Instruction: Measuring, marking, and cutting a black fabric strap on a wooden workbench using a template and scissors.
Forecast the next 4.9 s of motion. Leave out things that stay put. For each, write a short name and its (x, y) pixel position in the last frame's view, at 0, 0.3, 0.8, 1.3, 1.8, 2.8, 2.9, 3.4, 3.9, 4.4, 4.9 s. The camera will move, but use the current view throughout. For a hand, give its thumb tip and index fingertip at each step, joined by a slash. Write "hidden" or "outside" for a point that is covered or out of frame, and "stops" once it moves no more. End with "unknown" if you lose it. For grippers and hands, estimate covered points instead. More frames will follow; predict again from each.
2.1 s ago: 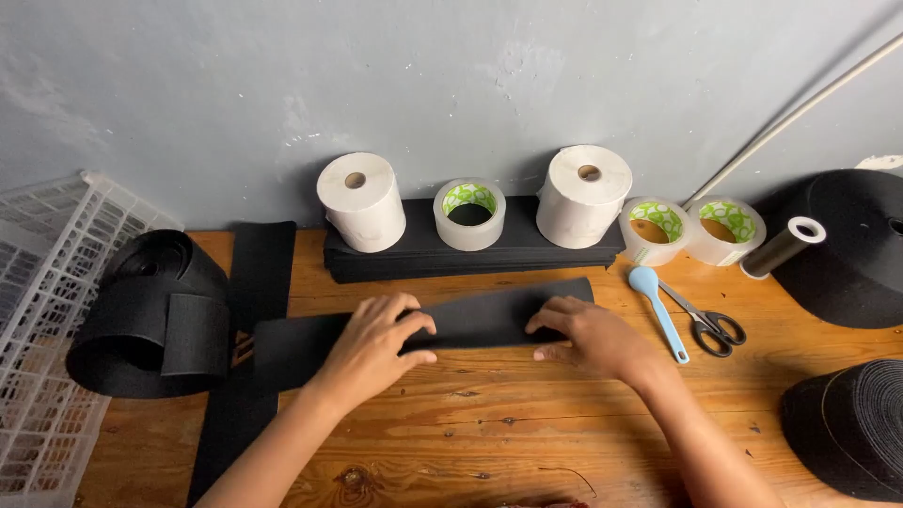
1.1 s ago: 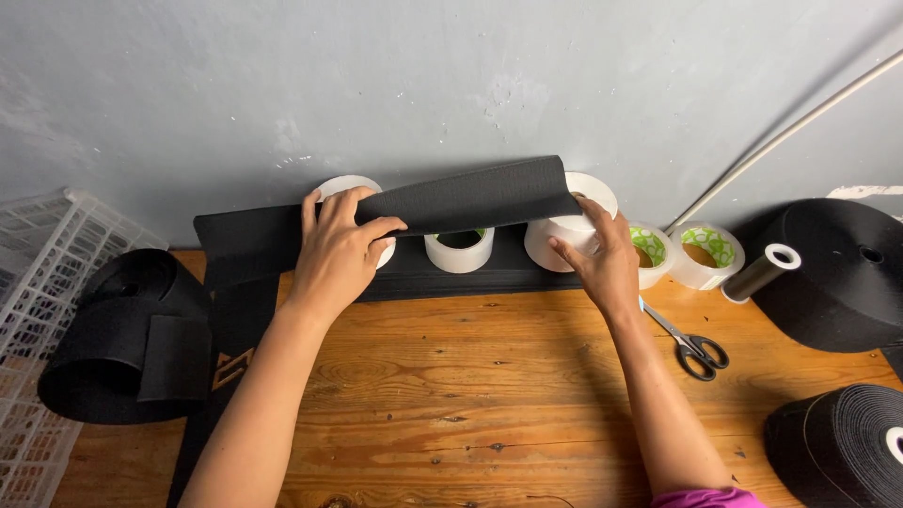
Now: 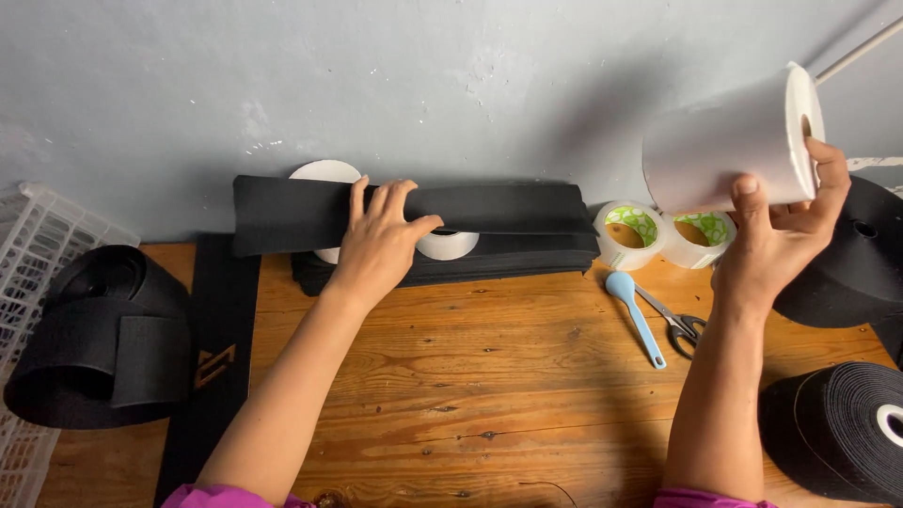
cut black fabric strip: (420, 206) (444, 206) (445, 201) (394, 186) (388, 189) (356, 218) (355, 214) (378, 181) (361, 199) (325, 231) (325, 231)
white paper roll: (734, 144) (663, 159) (578, 193) (561, 201) (570, 192) (551, 202) stops
clear tape roll with green core: (449, 243) (449, 243) (449, 243) (449, 243) (449, 243) (449, 243) (449, 243) (413, 229) (374, 273) (442, 211) (448, 224)
left hand: (400, 229)/(436, 224) (427, 226)/(455, 227) (443, 228)/(458, 231) (461, 231)/(468, 228) (464, 229)/(468, 223) (418, 253)/(399, 271) (431, 276)/(411, 253) (460, 240)/(402, 187) (436, 297)/(382, 236) (479, 238)/(430, 187) (333, 259)/(255, 207)
right hand: (747, 180)/(802, 150) (668, 185)/(720, 147) (561, 209)/(600, 170) (533, 222)/(570, 181) (544, 212)/(584, 173) (467, 266)/(466, 224) (470, 259)/(469, 218) (483, 250)/(480, 217) (471, 253)/(455, 230) (479, 246)/(497, 204) (452, 252)/(461, 226)

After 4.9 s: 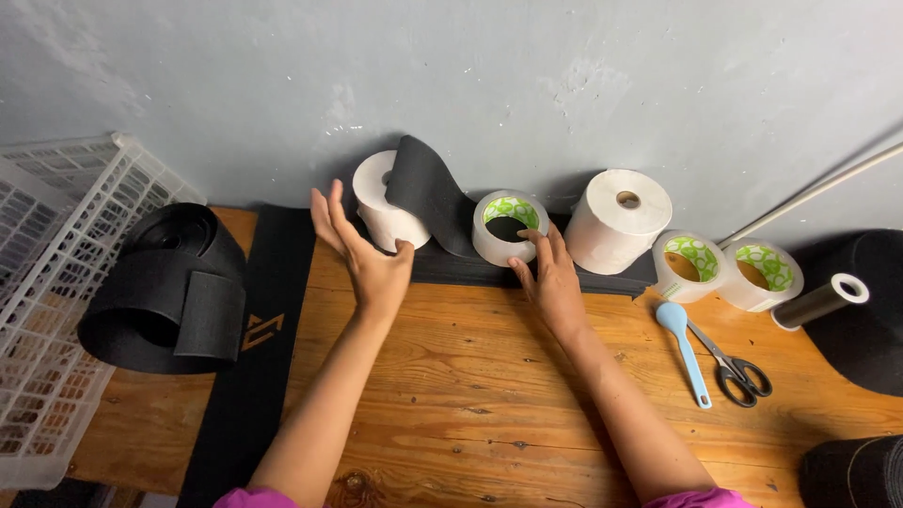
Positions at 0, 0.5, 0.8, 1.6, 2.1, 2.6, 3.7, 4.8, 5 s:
white paper roll: (385, 205) (376, 194) (299, 150) (414, 201) stops
loose roll of black fabric strap: (165, 289) (165, 289) (165, 289) (165, 289) (165, 289) (152, 293) (183, 299) (179, 276) (179, 271)
black template with logo cutout and white printed back: (261, 334) (261, 334) (261, 334) (261, 334) (261, 334) (261, 334) (331, 339) (453, 292) (441, 302)
left hand: (396, 244)/(337, 184) (406, 219)/(356, 174) (353, 172)/(249, 138) (433, 248)/(368, 169) (319, 298)/(283, 258) (267, 318)/(235, 257) (271, 288)/(256, 259) (484, 407)/(508, 394) (526, 366)/(538, 328)
right hand: (508, 255)/(520, 230) (502, 251)/(513, 218) (502, 253)/(510, 222) (499, 254)/(507, 223) (498, 255)/(507, 221) (503, 256)/(511, 222) outside/(396, 445) (621, 297)/(591, 308) (585, 353)/(566, 340)

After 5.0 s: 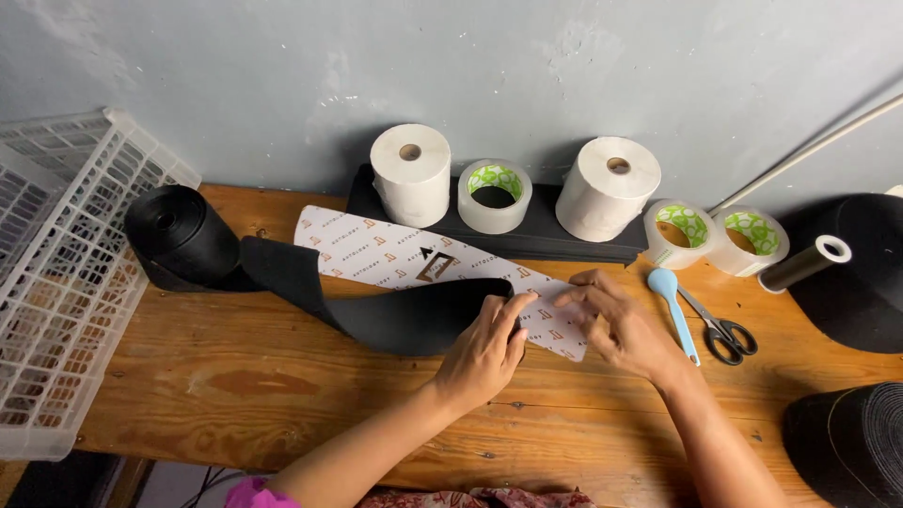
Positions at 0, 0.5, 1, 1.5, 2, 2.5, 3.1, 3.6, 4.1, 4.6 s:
loose roll of black fabric strap: (183, 237) (195, 235) (195, 237) (207, 230) (229, 229) (209, 227) (226, 219) (253, 213) (261, 213) (246, 221)
black template with logo cutout and white printed back: (440, 268) (433, 272) (436, 274) (404, 298) (457, 272) (450, 256) (446, 252) (463, 247) (474, 251) (440, 266)
left hand: (523, 329)/(534, 292) (482, 362)/(507, 314) (499, 331)/(480, 345) (511, 397)/(554, 342) (489, 315)/(484, 299) (530, 298)/(517, 277) (535, 298)/(518, 280) (528, 283)/(524, 275) (529, 289)/(528, 278) (466, 313)/(475, 278)
right hand: (580, 315)/(561, 304) (555, 315)/(553, 311) (570, 313)/(540, 301) (542, 335)/(560, 350) (566, 315)/(569, 265) (587, 296)/(594, 267) (578, 313)/(583, 268) (584, 310)/(581, 283) (592, 303)/(581, 293) (601, 301)/(598, 310)

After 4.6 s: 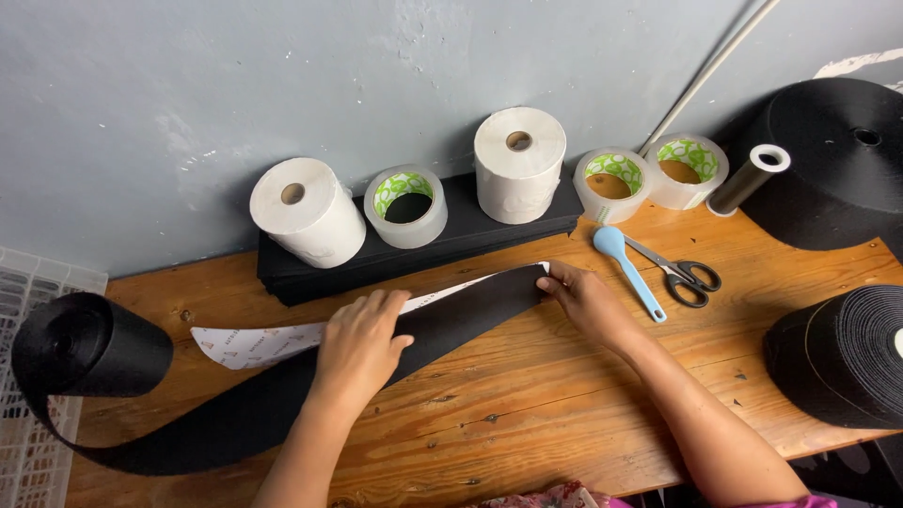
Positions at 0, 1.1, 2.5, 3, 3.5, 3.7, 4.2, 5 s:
loose roll of black fabric strap: (93, 347) (80, 363) (71, 361) (79, 366) (73, 365) (76, 356) (77, 350) (109, 351)
black template with logo cutout and white printed back: (317, 334) (421, 292) (404, 309) (449, 337) (443, 353) (444, 355) (427, 351) (406, 337)
left hand: (405, 341)/(405, 301) (303, 436)/(282, 378) (280, 381)/(275, 363) (287, 385)/(286, 340) (307, 367)/(303, 344) (339, 415)/(315, 337) (307, 386)/(304, 342) (498, 360)/(502, 294)
right hand: (545, 282)/(546, 292) (601, 254)/(608, 265) (595, 259)/(586, 249) (601, 246)/(597, 248) (581, 290)/(589, 296) (599, 297)/(603, 310) (588, 317)/(601, 324) (564, 285)/(571, 295)

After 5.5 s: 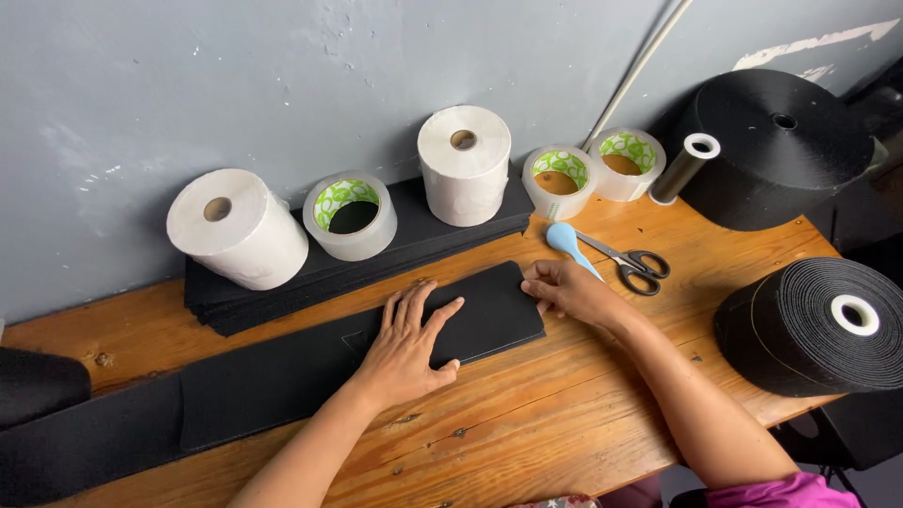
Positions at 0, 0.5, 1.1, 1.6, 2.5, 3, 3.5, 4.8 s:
loose roll of black fabric strap: (39, 395) (42, 393) (43, 393) (45, 392) (61, 388) (71, 389) (65, 389) (42, 405)
black template with logo cutout and white printed back: (360, 353) (355, 352) (359, 350) (355, 353) (355, 354) (356, 353) (355, 355) (394, 343)
right hand: (528, 288)/(522, 293) (521, 290)/(515, 290) (519, 286)/(517, 287) (525, 285)/(519, 287) (524, 277)/(517, 283) (522, 294)/(515, 285) (523, 294)/(517, 287) (549, 275)/(552, 262)

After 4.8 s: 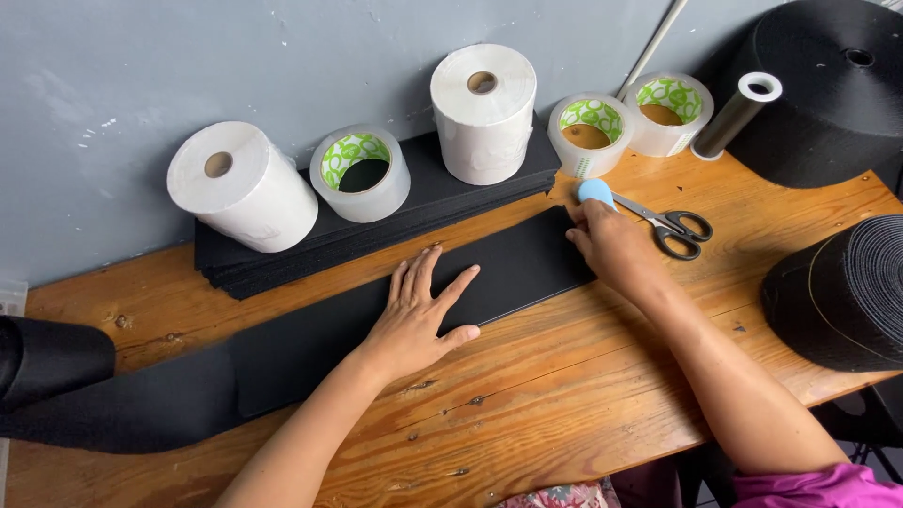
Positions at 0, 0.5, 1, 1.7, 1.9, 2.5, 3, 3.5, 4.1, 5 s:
loose roll of black fabric strap: (54, 363) (26, 365) outside outside outside (40, 381) (45, 379) (46, 381) (44, 380) (54, 379)
black template with logo cutout and white printed back: (409, 308) (443, 292) (467, 285) (474, 289) (475, 290) (466, 293) (473, 300) stops
light blue brush: (598, 198) (598, 198) (598, 198) (598, 198) (598, 198) (598, 198) (598, 198) (644, 203) (678, 184) (693, 184)
left hand: (478, 327)/(476, 267) (356, 369)/(347, 299) (320, 390)/(310, 314) (324, 408)/(315, 314) (322, 382)/(318, 318) (310, 368)/(285, 328) (315, 374)/(305, 357) (314, 375)/(308, 358) (314, 374)/(307, 357) (314, 373)/(299, 336)
right hand: (576, 237)/(580, 222) (603, 224)/(610, 210) (628, 213)/(638, 204) (632, 210)/(645, 198) (634, 211)/(644, 199) (625, 212)/(634, 201) (632, 213)/(638, 200) (676, 205)/(680, 205) (710, 209)/(716, 198) (625, 230)/(638, 211)

